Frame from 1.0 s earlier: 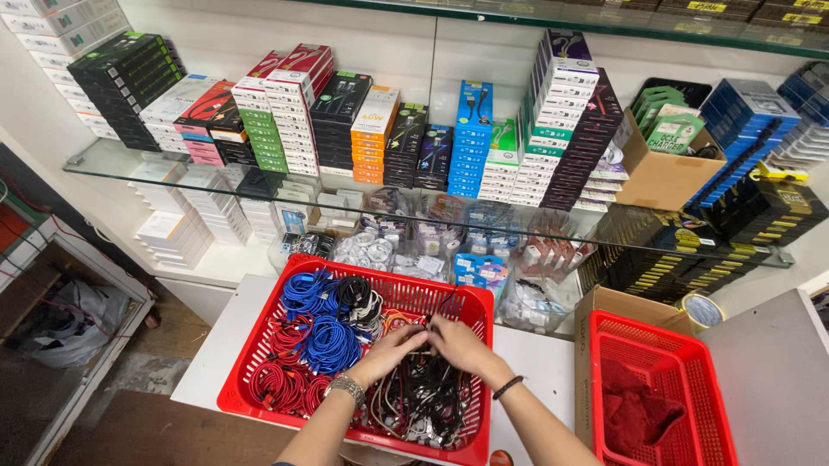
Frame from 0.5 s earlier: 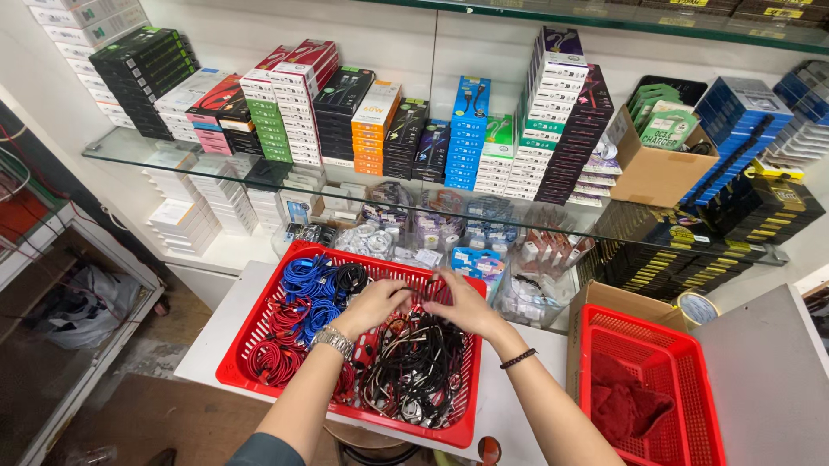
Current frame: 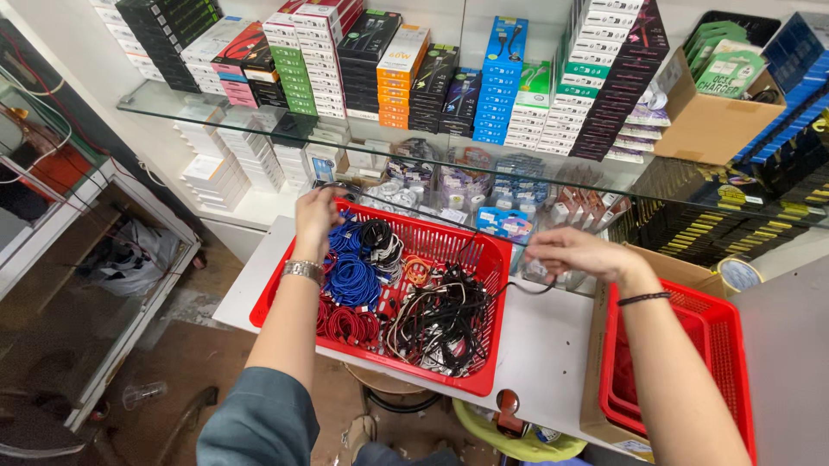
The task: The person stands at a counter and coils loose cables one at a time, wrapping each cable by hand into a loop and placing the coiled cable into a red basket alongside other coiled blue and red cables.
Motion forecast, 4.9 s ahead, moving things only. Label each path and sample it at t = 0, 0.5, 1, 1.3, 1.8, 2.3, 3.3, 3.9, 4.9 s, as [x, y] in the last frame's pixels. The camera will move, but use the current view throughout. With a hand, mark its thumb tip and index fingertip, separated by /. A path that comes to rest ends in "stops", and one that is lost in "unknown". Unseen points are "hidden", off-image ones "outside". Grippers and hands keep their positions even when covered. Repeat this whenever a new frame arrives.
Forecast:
black charging cable: [438, 223] [488, 207] [532, 278] [429, 249] [530, 215] [483, 202] [465, 248] [509, 181] [432, 225]
left hand: [330, 188]/[344, 194] [457, 263]/[450, 240] [408, 250]/[415, 246] [431, 239]/[428, 237] [417, 300]/[410, 295] [476, 228]/[497, 241] [436, 213]/[440, 220] [413, 229]/[426, 245] [419, 178]/[429, 182]
right hand: [532, 251]/[528, 261] [524, 141]/[511, 145] [575, 201]/[579, 209] [436, 258]/[446, 258] [509, 138]/[496, 150] [490, 128]/[479, 133] [514, 254]/[521, 256] [579, 150]/[568, 157] [436, 253]/[430, 268]

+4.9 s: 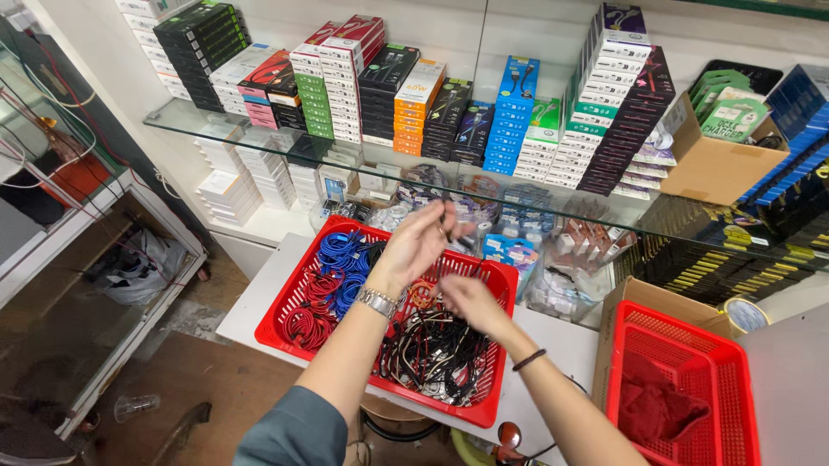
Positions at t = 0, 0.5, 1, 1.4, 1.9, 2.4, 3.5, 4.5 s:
black charging cable: [442, 252] [446, 241] [432, 240] [419, 240] [413, 261] [427, 273] [417, 255] [417, 274]
left hand: [432, 207]/[442, 211] [432, 208]/[445, 211] [434, 217]/[446, 221] [402, 222]/[414, 236] [402, 250]/[407, 262] [420, 257]/[430, 269] [408, 248]/[416, 253] [411, 269]/[411, 264]
right hand: [444, 281]/[437, 294] [445, 284]/[431, 289] [437, 292]/[425, 297] [460, 252]/[453, 253] [436, 252]/[431, 249] [450, 260]/[438, 259] [439, 268]/[440, 255] [415, 283]/[427, 266]

